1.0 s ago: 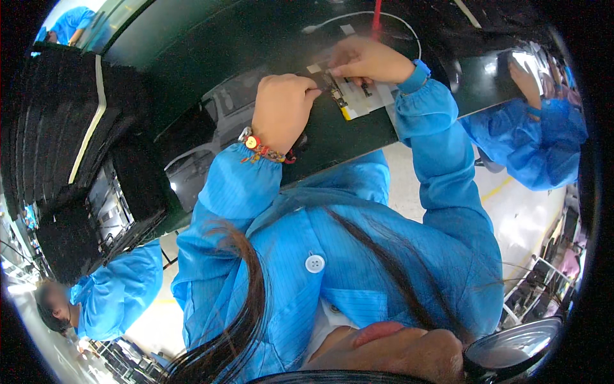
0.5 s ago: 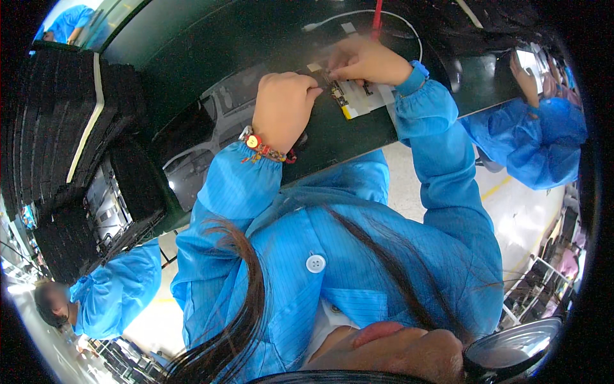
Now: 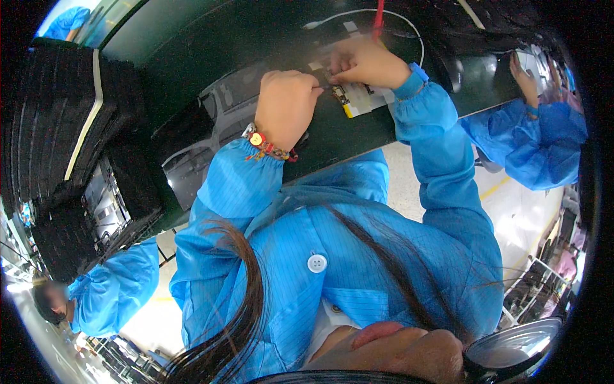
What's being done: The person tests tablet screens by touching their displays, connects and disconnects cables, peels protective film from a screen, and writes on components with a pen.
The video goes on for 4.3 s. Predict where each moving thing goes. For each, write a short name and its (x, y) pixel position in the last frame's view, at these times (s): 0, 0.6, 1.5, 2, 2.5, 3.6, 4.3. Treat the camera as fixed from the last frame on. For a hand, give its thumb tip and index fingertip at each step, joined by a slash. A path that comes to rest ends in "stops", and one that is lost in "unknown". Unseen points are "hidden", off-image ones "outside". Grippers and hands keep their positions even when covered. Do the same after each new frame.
black tablet screen with flex cable: (282, 117) (282, 116) (282, 117) (274, 122) (266, 125) stops
left hand: (321, 91)/(314, 88) (321, 90)/(314, 86) (319, 91)/(314, 87) (318, 88)/(313, 62) (269, 87)/(250, 71) (323, 78)/(315, 70) (321, 82)/(314, 74)
right hand: (334, 82)/(337, 71) (335, 77)/(339, 69) (335, 82)/(343, 73) (331, 79)/(335, 67) (327, 65)/(320, 57) (330, 74)/(325, 63) (328, 63)/(330, 57)

